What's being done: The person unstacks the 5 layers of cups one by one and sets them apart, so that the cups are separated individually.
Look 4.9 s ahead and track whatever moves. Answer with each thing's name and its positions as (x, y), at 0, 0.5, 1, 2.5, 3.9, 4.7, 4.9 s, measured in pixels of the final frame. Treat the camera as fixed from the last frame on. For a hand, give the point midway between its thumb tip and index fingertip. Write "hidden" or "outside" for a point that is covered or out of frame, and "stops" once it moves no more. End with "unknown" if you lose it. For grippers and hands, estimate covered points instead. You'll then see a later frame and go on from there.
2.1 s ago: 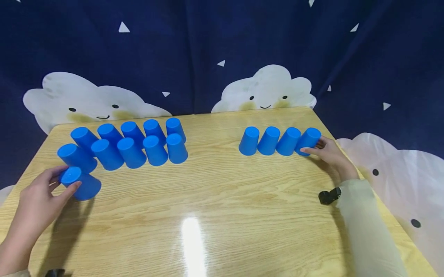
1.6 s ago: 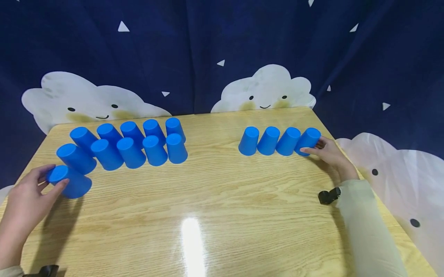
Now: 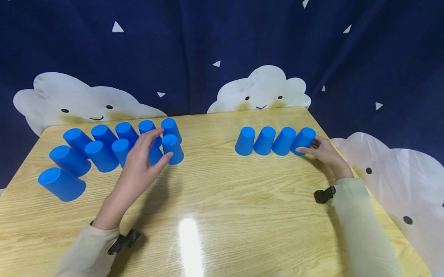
blue plastic cup: (245, 142) (245, 142) (246, 141) (219, 154) (117, 176) (93, 181) (92, 180)
left hand: (170, 142) (226, 137) (250, 131) (226, 144) (119, 166) (93, 171) (90, 170)

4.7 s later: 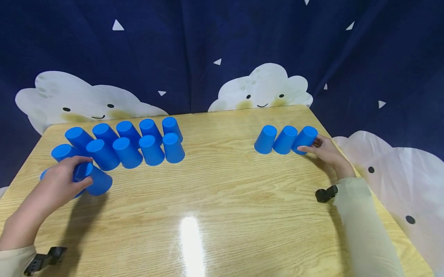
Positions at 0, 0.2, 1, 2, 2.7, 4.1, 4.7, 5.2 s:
blue plastic cup: (266, 139) (266, 139) (266, 139) (266, 139) (266, 139) (245, 151) (202, 163) (153, 168)
left hand: (94, 169) (92, 169) (131, 157) (238, 147) (272, 130) (251, 141) (204, 153) (154, 160)

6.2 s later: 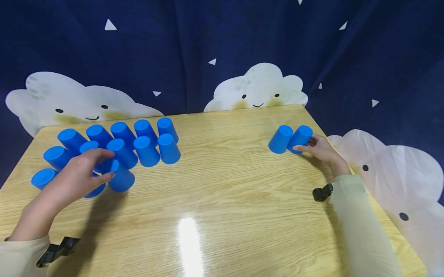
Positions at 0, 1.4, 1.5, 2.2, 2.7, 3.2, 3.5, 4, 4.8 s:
blue plastic cup: (280, 139) (280, 139) (280, 139) (281, 139) (275, 139) (252, 149) (226, 158) (172, 164) (147, 171)
left hand: (118, 164) (267, 135) (273, 132) (289, 130) (284, 130) (260, 141) (232, 148) (176, 156) (151, 164)

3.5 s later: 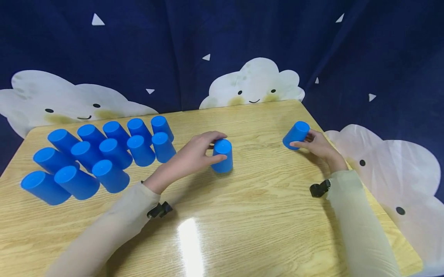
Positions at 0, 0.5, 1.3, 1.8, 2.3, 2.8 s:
blue plastic cup: (222, 156) (167, 164) (142, 172) (142, 172) (142, 172) hidden
blue plastic cup: (296, 135) (296, 135) (296, 135) (296, 136) (250, 140) hidden
left hand: (228, 147) (170, 155) (145, 164) stops
right hand: (297, 137) (297, 136) (297, 136) (296, 137) (250, 140) unknown

